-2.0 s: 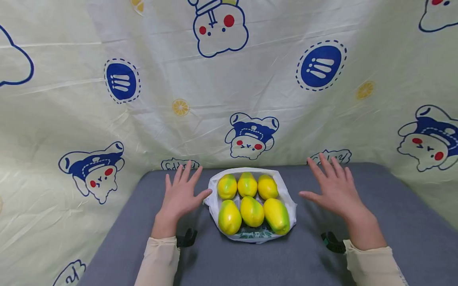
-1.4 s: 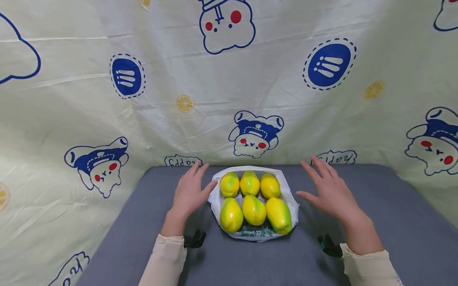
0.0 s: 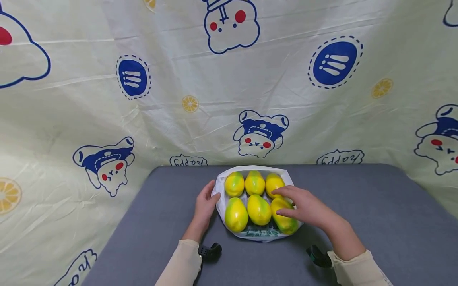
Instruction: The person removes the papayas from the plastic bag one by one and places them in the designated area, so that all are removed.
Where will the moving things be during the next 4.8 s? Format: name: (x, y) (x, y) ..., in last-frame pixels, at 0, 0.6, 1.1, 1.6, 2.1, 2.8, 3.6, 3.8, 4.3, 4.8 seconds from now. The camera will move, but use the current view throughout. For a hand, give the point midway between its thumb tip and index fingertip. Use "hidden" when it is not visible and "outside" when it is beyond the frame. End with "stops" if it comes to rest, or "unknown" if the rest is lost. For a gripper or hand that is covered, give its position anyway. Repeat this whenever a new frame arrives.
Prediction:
yellow-green papaya: (284, 216) (284, 218) (284, 218) (288, 214) (303, 191) (322, 189) (323, 192) (323, 192) (330, 192) (329, 192)
right hand: (281, 201) (282, 208) (280, 210) (285, 207) (303, 185) (324, 180) (329, 182) (330, 182) (332, 176) (312, 166)

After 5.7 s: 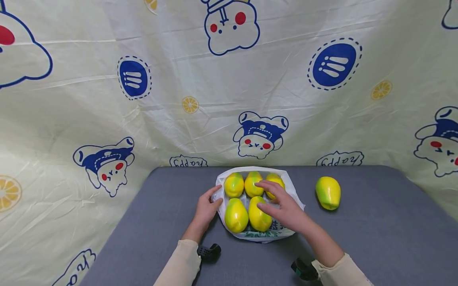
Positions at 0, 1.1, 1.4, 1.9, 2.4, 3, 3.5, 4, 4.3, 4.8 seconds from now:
yellow-green papaya: (260, 214) (261, 213) (261, 214) (267, 204) (289, 184) (317, 172) (332, 174) (343, 179) (347, 183) (350, 190)
right hand: (263, 193) (258, 210) (259, 211) (267, 200) (290, 178) (321, 166) (336, 166) (346, 171) (352, 174) (357, 181)

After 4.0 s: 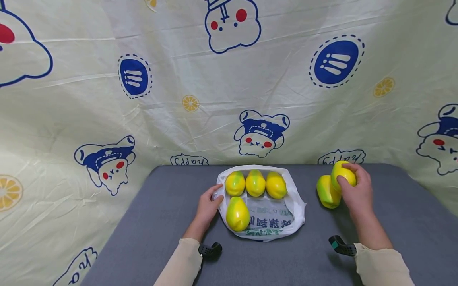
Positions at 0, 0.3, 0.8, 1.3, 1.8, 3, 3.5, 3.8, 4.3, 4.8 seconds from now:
yellow-green papaya: (344, 178) (349, 182) (352, 189) stops
right hand: (347, 169) (354, 173) (358, 180) (354, 184) (355, 182) (305, 164) (264, 185) (249, 197) (241, 208) (241, 215)

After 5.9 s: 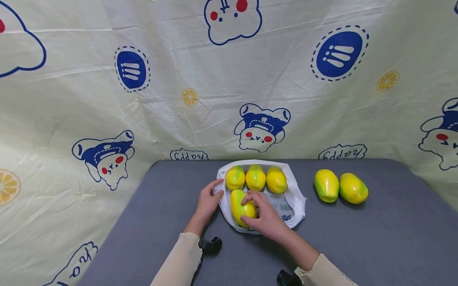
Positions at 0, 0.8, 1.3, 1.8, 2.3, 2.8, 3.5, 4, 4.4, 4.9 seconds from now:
long yellow-green papaya: (243, 209) (280, 197) (310, 204) (333, 209) (344, 215) (347, 216) (348, 215) (348, 214) (347, 214) (351, 215)
right hand: (249, 209) (287, 198) (315, 204) (338, 209) (347, 214) (349, 215) (351, 211) (351, 214) (351, 210) (326, 184)

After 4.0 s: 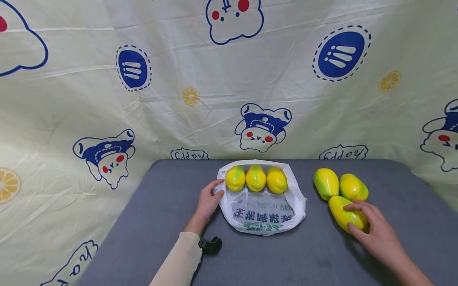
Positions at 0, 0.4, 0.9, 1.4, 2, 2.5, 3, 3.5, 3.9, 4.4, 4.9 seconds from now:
left hand: (232, 184) (232, 184) (232, 184) (232, 184) (233, 184) (232, 183) (234, 173) (249, 173) (251, 176) stops
right hand: (351, 215) (352, 211) (327, 185) (303, 178) (301, 187) stops

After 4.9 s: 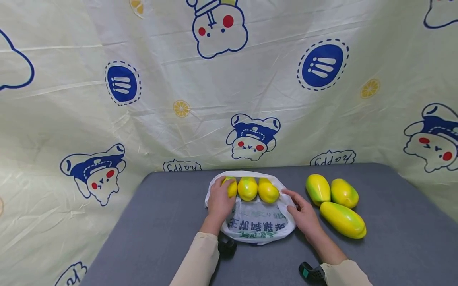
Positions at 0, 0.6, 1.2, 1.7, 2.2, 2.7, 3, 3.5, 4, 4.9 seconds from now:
small yellow-green papaya: (228, 188) (228, 188) (211, 177) (195, 180) (181, 187) (180, 191) (180, 192) (180, 191) (176, 192) (176, 193)
left hand: (242, 187) (240, 186) (219, 175) (202, 176) (189, 183) (188, 188) (189, 188) (188, 187) (184, 180) (222, 175)

